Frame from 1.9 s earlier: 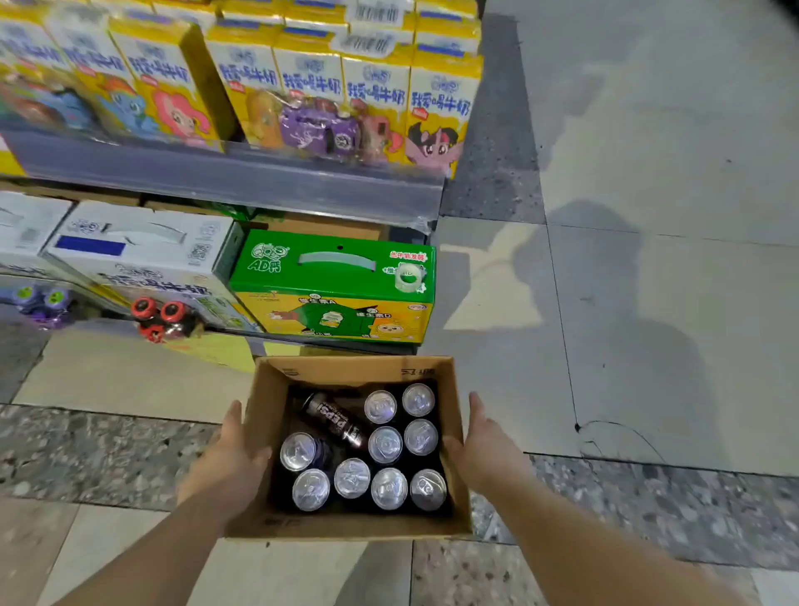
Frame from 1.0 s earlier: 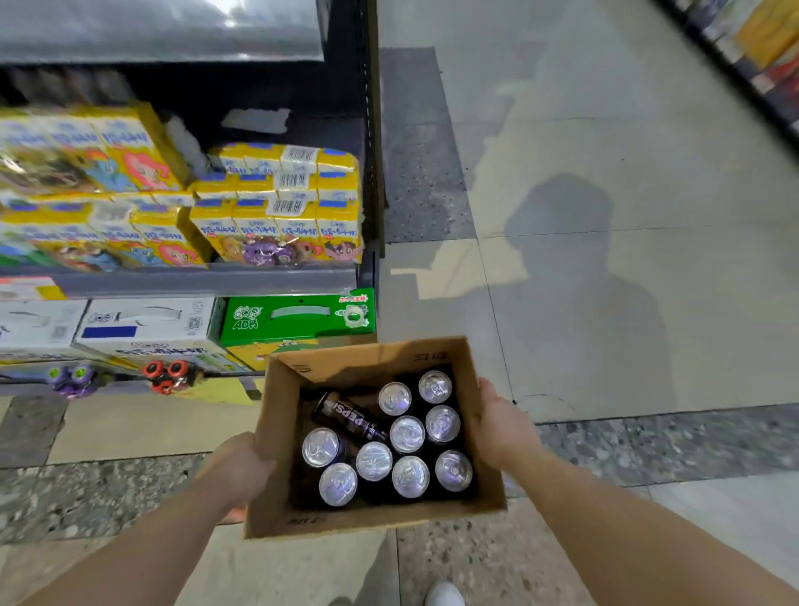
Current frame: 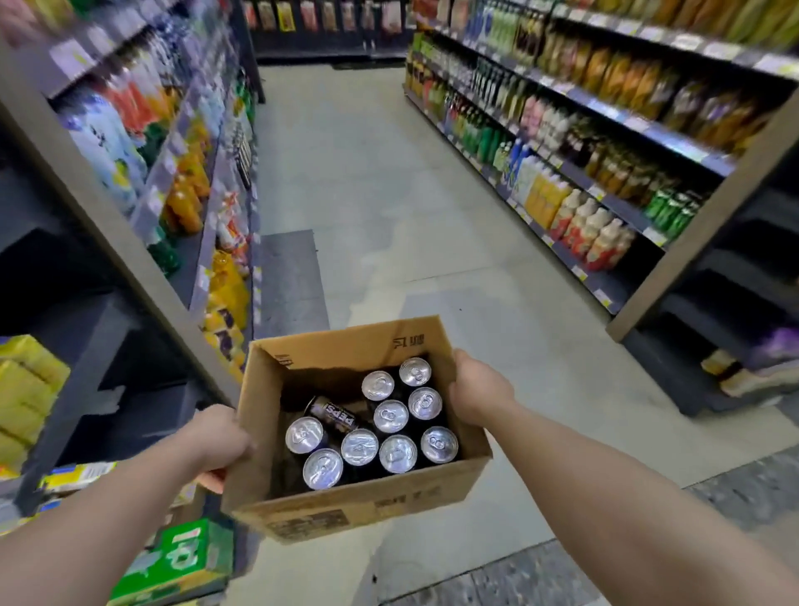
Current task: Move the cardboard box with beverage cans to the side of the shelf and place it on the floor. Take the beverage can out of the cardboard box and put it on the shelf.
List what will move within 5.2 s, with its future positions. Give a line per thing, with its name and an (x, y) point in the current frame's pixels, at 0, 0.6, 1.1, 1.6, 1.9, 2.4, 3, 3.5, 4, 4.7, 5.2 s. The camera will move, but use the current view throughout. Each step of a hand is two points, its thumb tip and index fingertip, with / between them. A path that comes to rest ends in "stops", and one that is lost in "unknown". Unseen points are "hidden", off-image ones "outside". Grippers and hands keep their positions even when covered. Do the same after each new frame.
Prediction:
open cardboard box: (356, 427) (374, 255) (360, 199) (320, 184) (315, 179) (305, 184) (283, 196) (281, 204) (281, 239) (280, 253) (278, 249)
left hand: (248, 448)/(244, 448) (308, 253)/(301, 253) (315, 210)/(302, 213) (287, 195)/(273, 201) (287, 193)/(275, 200) (304, 206)/(303, 209) (286, 214)/(285, 215) (285, 223)/(287, 223) (286, 252)/(288, 255) (287, 262)/(287, 269) (292, 252)/(284, 261)
right hand: (460, 383)/(456, 360) (439, 223)/(434, 216) (391, 158)/(388, 157) (344, 149)/(339, 147) (328, 143)/(323, 143) (306, 151)/(297, 151) (280, 168)/(268, 167) (271, 176)/(264, 179) (275, 215)/(263, 216) (277, 230)/(263, 231) (280, 227)/(266, 229)

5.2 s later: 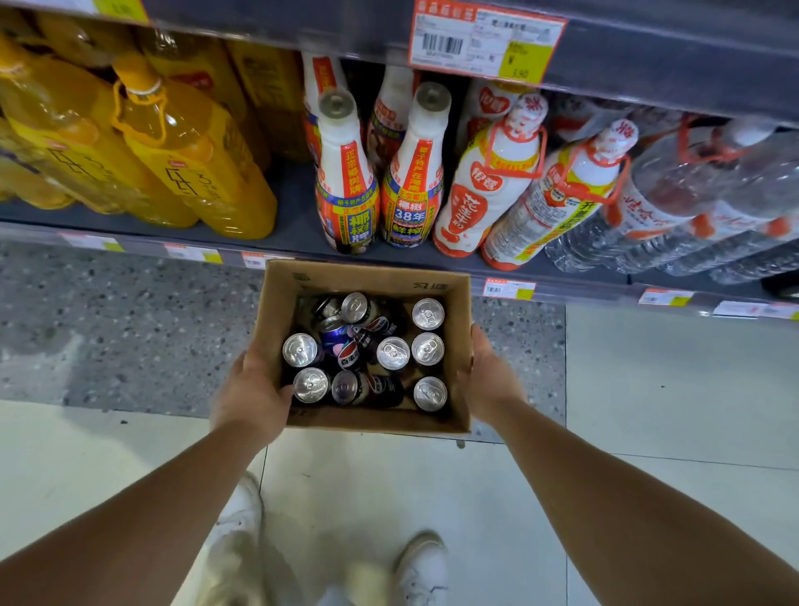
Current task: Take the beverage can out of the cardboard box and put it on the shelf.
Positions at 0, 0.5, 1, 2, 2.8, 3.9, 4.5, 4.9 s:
black-topped Pepsi can: (362, 387) (362, 387) (370, 396) (331, 337) (339, 218) outside outside outside
blue-topped Pepsi can: (393, 355) (393, 355) (401, 361) (412, 320) (445, 219) outside hidden hidden
left hand: (289, 389)/(258, 352) (344, 389)/(329, 336) (366, 396)/(345, 363) (349, 366)/(333, 318) unknown
right hand: (464, 371)/(473, 325) (391, 375)/(408, 326) (385, 371)/(402, 327) (390, 335)/(420, 291) unknown

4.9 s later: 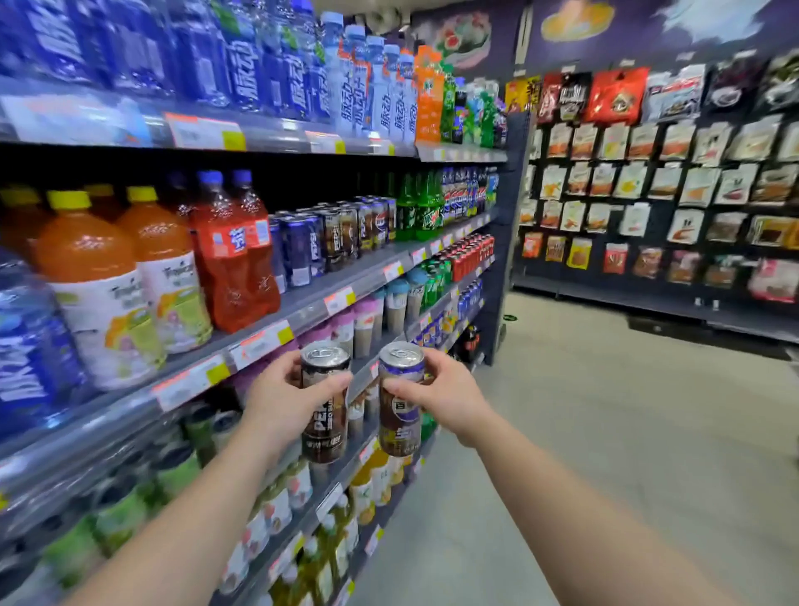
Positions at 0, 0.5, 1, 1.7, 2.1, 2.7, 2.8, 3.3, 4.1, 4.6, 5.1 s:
black-topped Pepsi can: (325, 402) (440, 307) (460, 260) (441, 203) (438, 201) (432, 207) (431, 207) (423, 211) (431, 212) hidden hidden
blue-topped Pepsi can: (401, 399) (478, 303) (479, 265) (451, 207) (438, 204) (433, 208) (433, 209) (428, 211) (440, 213) hidden hidden
left hand: (351, 375)/(329, 357) (428, 300)/(408, 293) (454, 253)/(429, 255) (431, 198)/(410, 191) (425, 197)/(399, 199) (415, 206)/(389, 208) (416, 213)/(387, 211) (412, 235)/(388, 226) (363, 291)/(336, 290) outside unknown
right hand: (388, 389)/(398, 363) (460, 295)/(452, 284) (462, 263)/(460, 256) (435, 203)/(433, 200) (417, 204)/(413, 201) (412, 211)/(406, 204) (413, 216)/(408, 204) (415, 232)/(413, 216) (365, 276)/(347, 267) (248, 599)/(178, 571) unknown

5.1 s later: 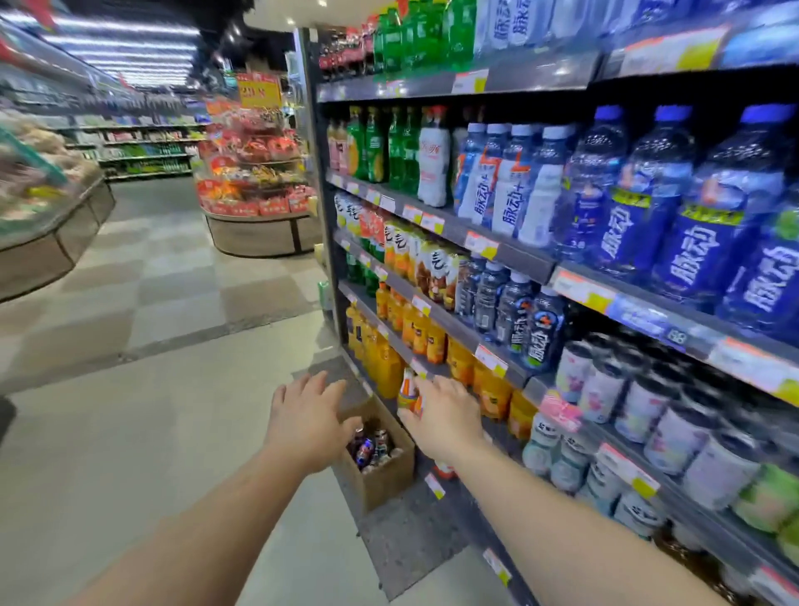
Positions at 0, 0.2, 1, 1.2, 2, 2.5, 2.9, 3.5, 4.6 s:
black-topped Pepsi can: hidden hidden (378, 438) (378, 438) (378, 438) (378, 438) (378, 438) (380, 441) (363, 361)
blue-topped Pepsi can: hidden hidden (393, 453) (393, 453) (393, 453) (393, 453) (393, 453) (389, 454) (375, 374)
left hand: (362, 411)/(346, 375) (316, 361)/(304, 338) (336, 294)/(343, 280) (347, 299)/(354, 285) (352, 358)/(364, 352) (365, 421)/(374, 414) (374, 433)/(380, 420) (380, 444)/(380, 435) (360, 368)/(374, 358)
right hand: (398, 405)/(416, 379) (349, 360)/(365, 338) (350, 306)/(369, 301) (361, 312)/(380, 307) (370, 377)/(385, 383) (374, 436)/(389, 439) (381, 445)/(398, 446) (387, 457)/(398, 454) (368, 372)/(389, 376)

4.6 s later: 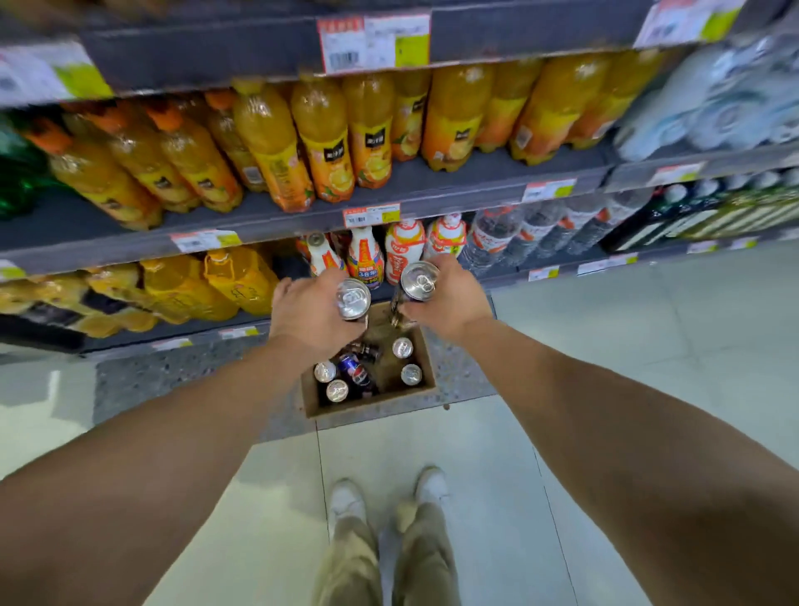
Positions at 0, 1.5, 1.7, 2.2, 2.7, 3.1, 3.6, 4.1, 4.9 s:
black-topped Pepsi can: (352, 306) outside outside outside outside hidden hidden outside hidden
blue-topped Pepsi can: (415, 292) outside outside outside outside hidden hidden outside hidden

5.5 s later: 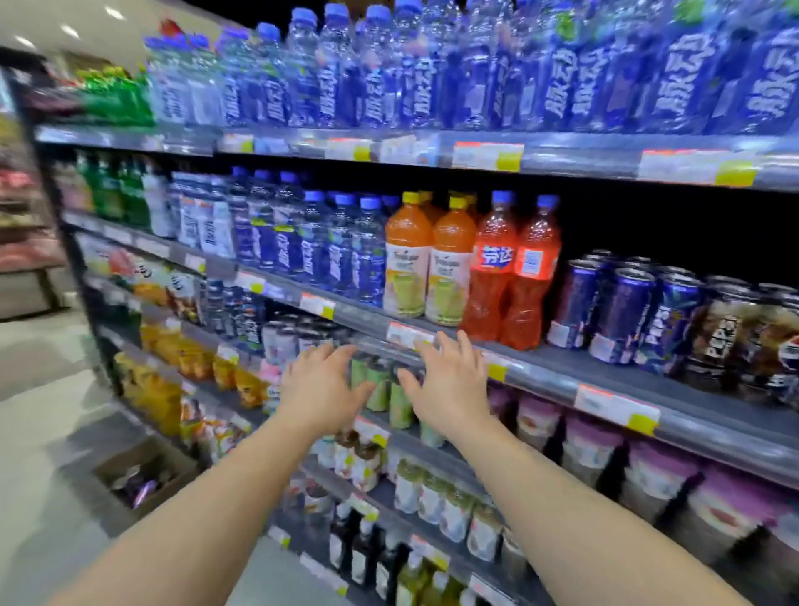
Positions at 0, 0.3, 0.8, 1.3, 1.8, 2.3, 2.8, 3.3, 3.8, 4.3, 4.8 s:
left hand: (376, 379)/(352, 340) (167, 384)/(150, 354) (54, 374)/(41, 356) (22, 328)/(9, 317) (32, 304)/(33, 295) (99, 306)/(106, 298) (107, 332)/(124, 331) (129, 418)/(143, 413) (132, 492)/(151, 481) (127, 517)/(142, 509) (126, 515)/(149, 505)
right hand: (400, 366)/(416, 335) (199, 374)/(224, 347) (90, 359)/(115, 345) (52, 326)/(74, 315) (49, 305)/(76, 298) (109, 308)/(133, 304) (125, 345)/(144, 345) (141, 441)/(160, 439) (150, 486)/(160, 471) (148, 502)/(156, 495) (152, 498)/(158, 485)

